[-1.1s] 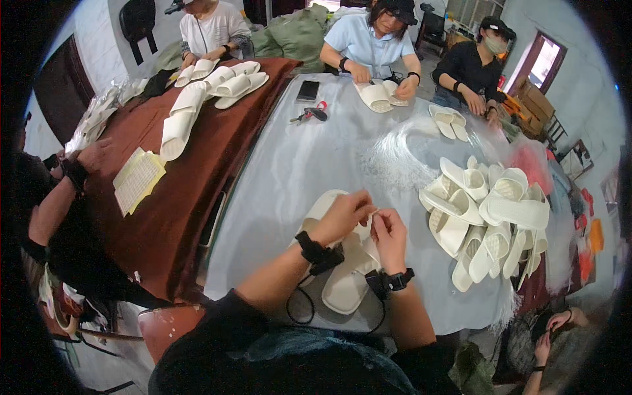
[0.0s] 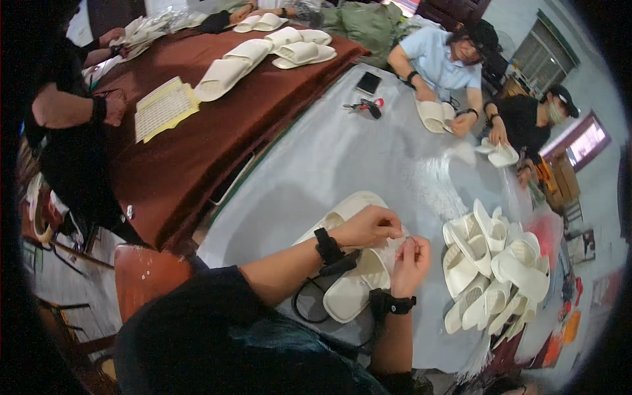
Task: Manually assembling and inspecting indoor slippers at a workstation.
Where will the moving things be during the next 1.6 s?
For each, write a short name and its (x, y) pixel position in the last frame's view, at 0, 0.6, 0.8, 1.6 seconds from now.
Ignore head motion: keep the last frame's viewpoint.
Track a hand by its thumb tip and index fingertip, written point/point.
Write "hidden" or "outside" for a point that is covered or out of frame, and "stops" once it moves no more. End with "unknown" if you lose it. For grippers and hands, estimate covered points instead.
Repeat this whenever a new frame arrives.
thin clear plastic tag fastener: (406, 237) (393, 236) (390, 236) (385, 229)
left hand: (399, 238)/(395, 237) (387, 237)/(387, 234) (387, 237)/(386, 234) (380, 227)/(381, 226)
right hand: (410, 240)/(410, 241) (394, 241)/(395, 237) (391, 239)/(392, 236) (389, 235)/(393, 234)

